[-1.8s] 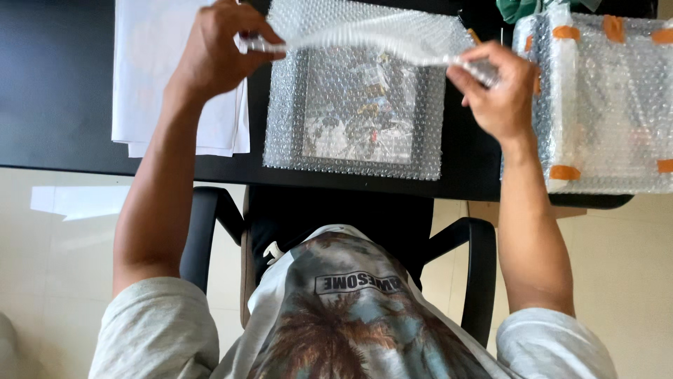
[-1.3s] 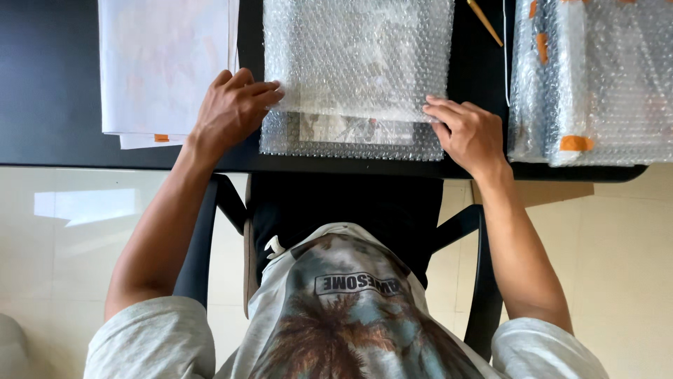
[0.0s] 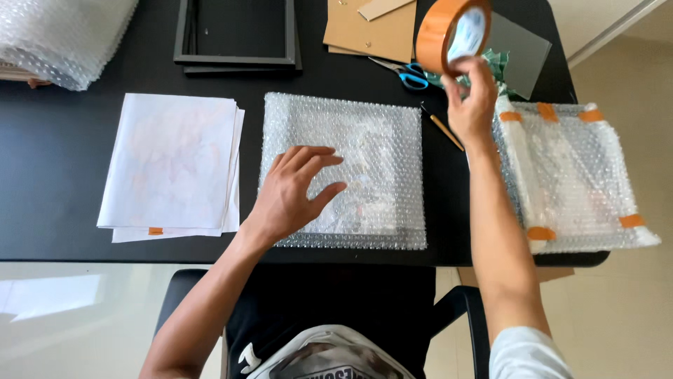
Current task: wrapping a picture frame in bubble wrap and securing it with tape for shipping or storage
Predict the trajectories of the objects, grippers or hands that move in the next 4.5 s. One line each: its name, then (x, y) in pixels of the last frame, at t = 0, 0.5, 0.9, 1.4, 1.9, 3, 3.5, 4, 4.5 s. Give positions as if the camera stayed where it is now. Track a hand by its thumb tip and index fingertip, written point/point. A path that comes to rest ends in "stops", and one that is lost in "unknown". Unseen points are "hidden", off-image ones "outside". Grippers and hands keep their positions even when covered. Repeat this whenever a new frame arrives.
roll of brown packing tape: (453, 36) (369, 158) (363, 202) (346, 178) (345, 181) (351, 184) (360, 174) (345, 185) (340, 185)
left hand: (343, 187)/(342, 162) (359, 199)/(363, 141) (356, 242)/(367, 179) (347, 201)/(356, 155) (355, 197)/(354, 148) (358, 207)/(356, 153) (382, 179)/(367, 141) (358, 166)/(356, 156) (345, 160)/(344, 161)
right hand: (440, 72)/(451, 69) (393, 190)/(391, 175) (398, 190)/(386, 182) (369, 198)/(370, 185) (375, 193)/(377, 196) (374, 192)/(373, 195) (385, 173)/(390, 174) (363, 159)/(365, 157) (412, 73)/(407, 66)

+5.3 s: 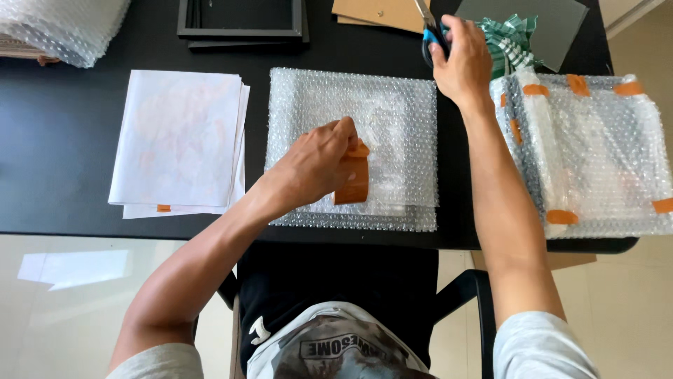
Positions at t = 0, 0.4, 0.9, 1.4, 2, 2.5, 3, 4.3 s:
roll of brown packing tape: (351, 175) (355, 181) (357, 193) (365, 203) (364, 210) (360, 207) (359, 206) (361, 201)
blue-handled scissors: (431, 28) (419, 133) (410, 175) (422, 181) (401, 181) (400, 176) (400, 173) (468, 163)
left hand: (340, 169)/(344, 150) (347, 179)/(353, 149) (354, 170)/(356, 154) (366, 164)/(366, 159) (367, 168)/(367, 165) (364, 167)/(363, 163) (362, 165)/(362, 162) (357, 187)/(365, 143)
right hand: (434, 45)/(445, 21) (415, 156)/(411, 130) (397, 215)/(404, 164) (420, 216)/(421, 167) (400, 216)/(398, 163) (400, 205)/(400, 164) (400, 197)/(403, 165) (390, 178)/(390, 174)

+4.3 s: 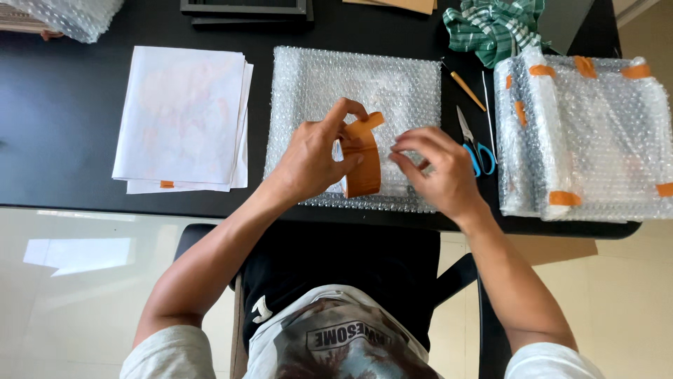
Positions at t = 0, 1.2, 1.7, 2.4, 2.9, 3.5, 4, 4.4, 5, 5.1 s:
roll of brown packing tape: (361, 166) (358, 163) (409, 4) (362, 26) (362, 26) (362, 26) hidden hidden hidden hidden
piece of brown tape: (365, 124) (365, 117) (310, 101) (336, 114) (392, 121) (375, 145) (371, 142) (369, 134) (360, 183) (357, 184)
left hand: (358, 162)/(367, 116) (358, 156)/(363, 117) (310, 127)/(298, 103) (328, 142)/(332, 112) (349, 177)/(351, 163) (349, 181)/(349, 160) (340, 174)/(338, 179) (345, 184)/(338, 181) (346, 190)/(339, 182) (345, 191)/(338, 182)
right hand: (391, 154)/(391, 150) (360, 185)/(365, 171) (396, 35)/(412, 32) (347, 106)/(351, 110) (385, 173)/(399, 136) (376, 174)/(379, 154) (375, 179)/(379, 152) (373, 182)/(374, 148) (365, 172)/(373, 178) (360, 171)/(369, 177)

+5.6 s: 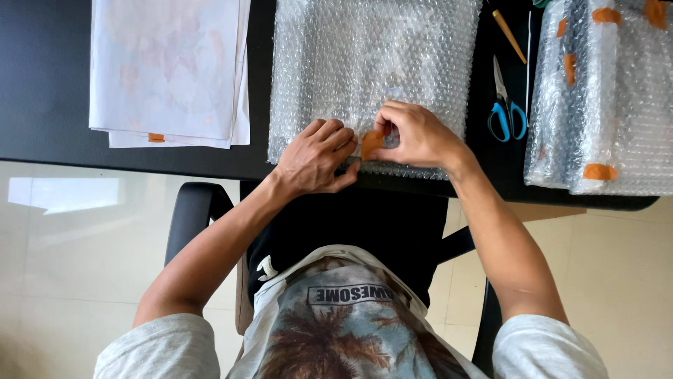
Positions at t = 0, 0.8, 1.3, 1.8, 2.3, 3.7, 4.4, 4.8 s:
left hand: (362, 163)/(351, 149) (364, 148)/(349, 151) (362, 149)/(350, 149) (362, 148)/(344, 152) (366, 159)/(365, 141) (334, 123)/(303, 79) (286, 131)/(265, 137) (297, 131)/(277, 137)
right hand: (366, 157)/(382, 138) (372, 161)/(381, 117) (368, 127)/(381, 114) (370, 127)/(383, 120) (371, 179)/(375, 140) (427, 156)/(445, 121) (445, 118)/(449, 106) (438, 119)/(447, 104)

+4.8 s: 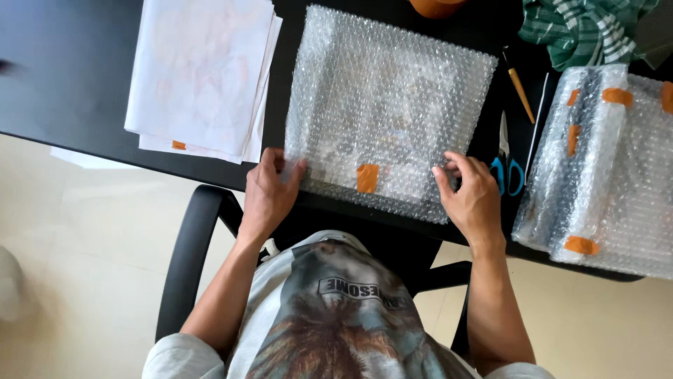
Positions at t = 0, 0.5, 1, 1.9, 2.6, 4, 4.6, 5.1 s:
picture frame in bubble wrap: (385, 114) (384, 116) (380, 120) (396, 131) (375, 111) stops
roll of brown packing tape: (437, 5) (437, 5) (437, 5) (437, 5) (437, 5) (425, 127) (448, 48) outside
piece of brown tape: (367, 178) (368, 180) (375, 189) (451, 161) (438, 120) stops
left hand: (301, 160)/(284, 162) (308, 149)/(289, 153) (315, 154)/(312, 164) (308, 188)/(309, 207) (316, 187)/(319, 213) (412, 114)/(412, 107) (450, 4)/(442, 2) outside
right hand: (433, 169)/(445, 156) (426, 179)/(442, 159) (427, 184)/(448, 159) (454, 171)/(469, 146) (459, 113)/(477, 96) (414, 149)/(422, 133) (445, 48)/(451, 42) (480, 17)/(495, 3)

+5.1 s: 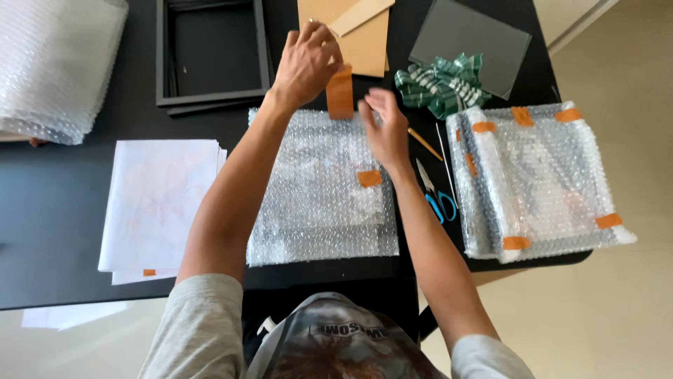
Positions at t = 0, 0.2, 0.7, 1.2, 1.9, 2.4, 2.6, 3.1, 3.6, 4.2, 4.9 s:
blue-handled scissors: (434, 195) (429, 191) (430, 206) (427, 200) (390, 113) (375, 104) (373, 106) (390, 135) (429, 217) (434, 236) (434, 236)
left hand: (347, 67)/(336, 60) (346, 70)/(339, 67) (347, 82)/(346, 74) (346, 74)/(347, 74) (348, 82)/(349, 78) (349, 77)/(351, 74) (349, 77)/(349, 75) (345, 75)/(348, 74) (346, 71)/(348, 69) (334, 85)/(346, 64) (341, 89)/(344, 65)
right hand: (361, 106)/(369, 94) (435, 198)/(436, 194) (426, 226)/(441, 213) (436, 213)/(437, 204) (384, 128)/(406, 91) (378, 111)/(384, 81) (384, 105)/(387, 84) (385, 135)/(408, 108) (421, 218)/(443, 211) (395, 152)/(398, 148) (350, 91)/(348, 85)

